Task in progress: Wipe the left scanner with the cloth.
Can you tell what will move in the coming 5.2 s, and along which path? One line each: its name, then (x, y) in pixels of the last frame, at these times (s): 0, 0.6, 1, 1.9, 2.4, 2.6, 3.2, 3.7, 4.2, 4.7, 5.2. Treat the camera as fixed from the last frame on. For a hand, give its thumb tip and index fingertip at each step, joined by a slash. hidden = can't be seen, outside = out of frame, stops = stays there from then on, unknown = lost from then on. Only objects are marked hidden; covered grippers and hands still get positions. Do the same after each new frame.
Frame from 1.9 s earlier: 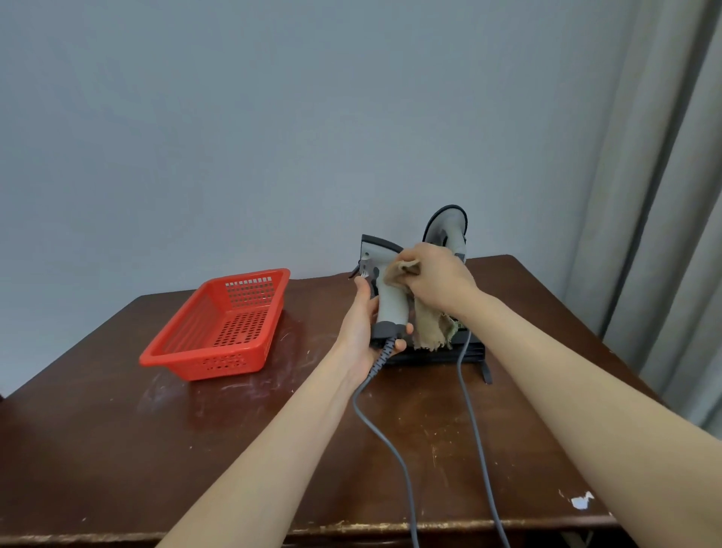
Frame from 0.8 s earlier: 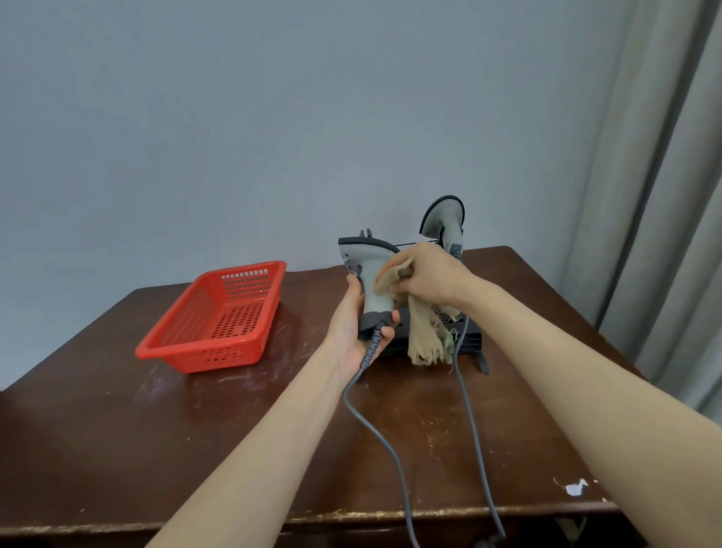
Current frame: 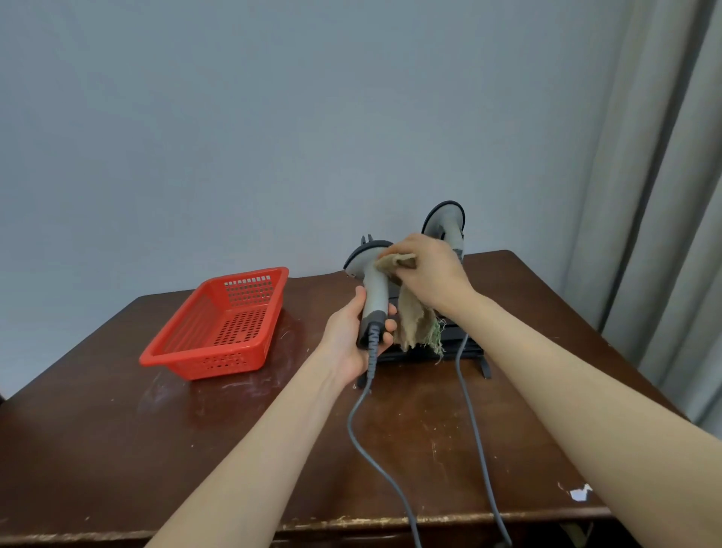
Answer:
grey corded barcode scanner: (375, 285) (372, 283) (370, 279) (371, 277) (384, 285) (375, 272) (358, 276) (355, 280) (359, 284) (369, 295) (368, 300)
frayed beige cloth: (413, 305) (411, 323) (430, 329) (409, 313) (417, 307) (404, 317) (408, 325) (432, 332) (421, 297) stops
left hand: (364, 287)/(394, 308) (364, 290)/(389, 311) (357, 279)/(394, 297) (359, 270)/(389, 293) (372, 279)/(401, 300) (352, 273)/(392, 290) (358, 270)/(380, 287) (348, 284)/(363, 292) (352, 283)/(372, 297) (367, 293)/(383, 307) (367, 297)/(383, 310)
right hand: (390, 263)/(378, 259) (380, 304)/(378, 306) (411, 294)/(405, 290) (373, 276)/(368, 277) (381, 265)/(389, 271) (366, 292)/(375, 296) (380, 307)/(371, 301) (405, 308)/(396, 305) (419, 257)/(421, 260) (404, 245)/(401, 249) (397, 246)/(395, 248)

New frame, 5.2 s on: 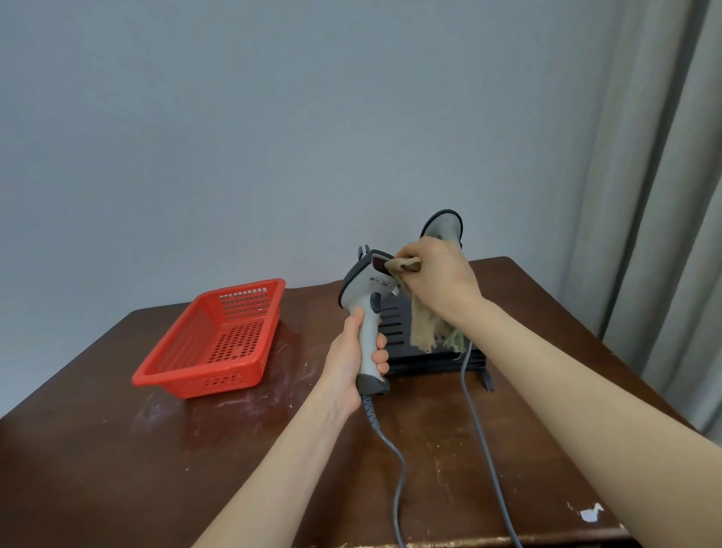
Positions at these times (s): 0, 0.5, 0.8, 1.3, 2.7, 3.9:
grey corded barcode scanner: (367, 312) (366, 315) (369, 315) (366, 311) (364, 318) (351, 311)
left hand: (366, 309)/(382, 322) (365, 312)/(381, 325) (369, 311)/(384, 325) (365, 307)/(378, 321) (363, 312)/(379, 326) (346, 308)/(366, 321)
right hand: (395, 257)/(394, 259) (393, 263)/(391, 268) (391, 268)/(387, 272) (395, 272)/(393, 274) (400, 261)/(403, 274) (412, 269)/(404, 269)

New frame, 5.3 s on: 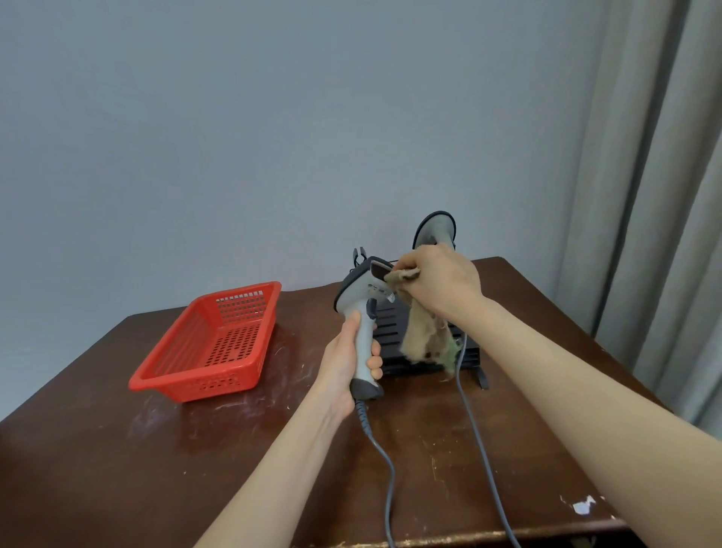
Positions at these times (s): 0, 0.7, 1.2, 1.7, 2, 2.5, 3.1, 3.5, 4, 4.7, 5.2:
frayed beige cloth: (423, 322) (404, 313) (411, 316) (408, 310) (426, 316) (424, 316) (430, 326) (410, 330) (418, 320) (414, 327) (430, 311)
left hand: (361, 314)/(377, 328) (348, 310)/(365, 326) (357, 311)/(375, 325) (356, 311)/(371, 324) (355, 309)/(371, 324) (354, 307)/(368, 320) (355, 308)/(364, 320) (353, 308)/(365, 322) (356, 311)/(370, 324) (356, 305)/(367, 319) (356, 304)/(367, 318)
right hand: (401, 272)/(389, 273) (407, 258)/(399, 252) (390, 256)/(393, 267) (379, 269)/(375, 264) (402, 268)/(397, 275) (396, 267)/(388, 264) (409, 275)/(396, 274) (402, 276)/(397, 279) (397, 266)/(393, 272) (404, 272)/(411, 284) (415, 257)/(424, 275)

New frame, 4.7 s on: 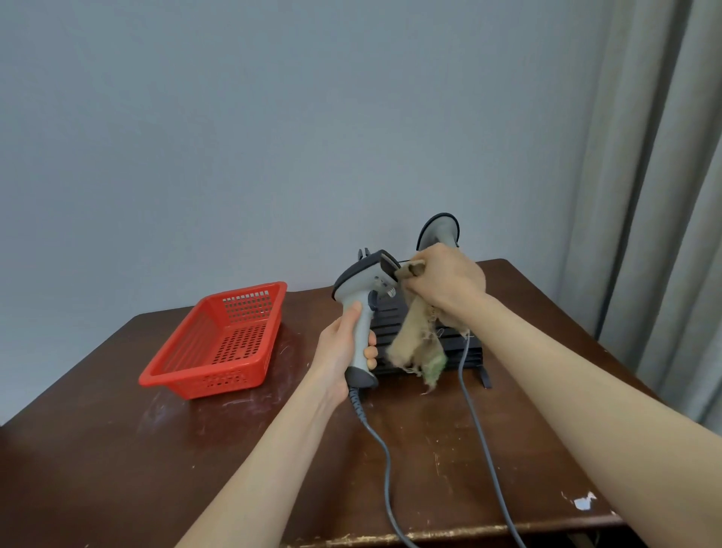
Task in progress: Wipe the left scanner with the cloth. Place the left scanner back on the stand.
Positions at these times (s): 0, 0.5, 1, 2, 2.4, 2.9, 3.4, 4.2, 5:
grey corded barcode scanner: (361, 308) (359, 306) (361, 299) (369, 244) (369, 230) (370, 221) (377, 219) (368, 235) (365, 246)
frayed beige cloth: (417, 325) (434, 310) (417, 301) (506, 375) (487, 386) stops
left hand: (360, 304)/(372, 318) (360, 303)/(372, 317) (364, 294)/(373, 309) (381, 257)/(383, 251) (376, 243)/(380, 235) (363, 238)/(374, 229) (384, 293)/(338, 274) (376, 289)/(359, 290) (372, 290)/(363, 291)
right hand: (408, 272)/(414, 284) (419, 257)/(427, 275) (405, 251)/(407, 265) (482, 322)/(502, 303) (396, 228)/(403, 231) (357, 230)/(360, 246) (371, 235)/(381, 243) (363, 247)/(374, 255) (359, 255)/(364, 237)

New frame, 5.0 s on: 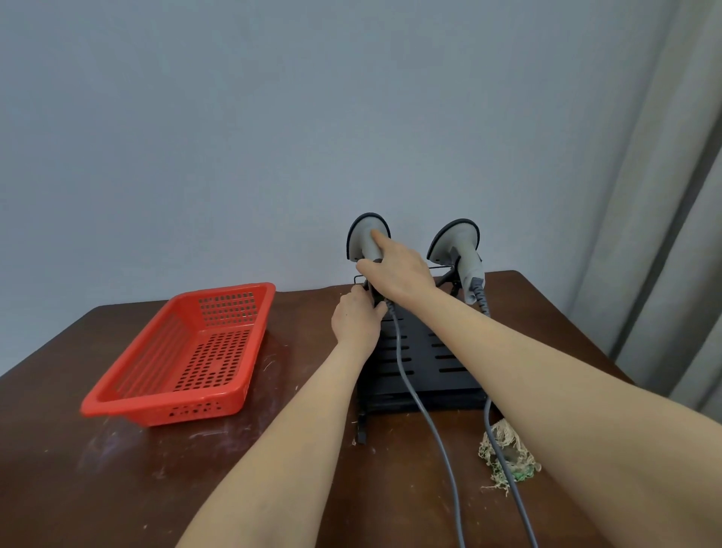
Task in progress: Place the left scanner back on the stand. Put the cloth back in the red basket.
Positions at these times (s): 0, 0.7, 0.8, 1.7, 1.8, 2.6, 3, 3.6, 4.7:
frayed beige cloth: (509, 450) (509, 450) (509, 450) (509, 450) (509, 450) (580, 465) (593, 340) (417, 283) (233, 350)
left hand: (376, 302)/(365, 301) (371, 306)/(364, 300) (372, 306)/(364, 300) (382, 222)/(392, 251) (417, 228)/(426, 263) (555, 437)/(545, 434) (561, 314)/(533, 303) (400, 261)/(396, 265) (231, 343)/(208, 343)
right hand: (367, 263)/(373, 240) (367, 275)/(375, 258) (367, 274)/(375, 257) (436, 227)/(446, 225) (466, 246)/(476, 241) (538, 403)/(566, 409) (566, 303)/(569, 299) (418, 273)/(427, 278) (247, 328)/(254, 317)

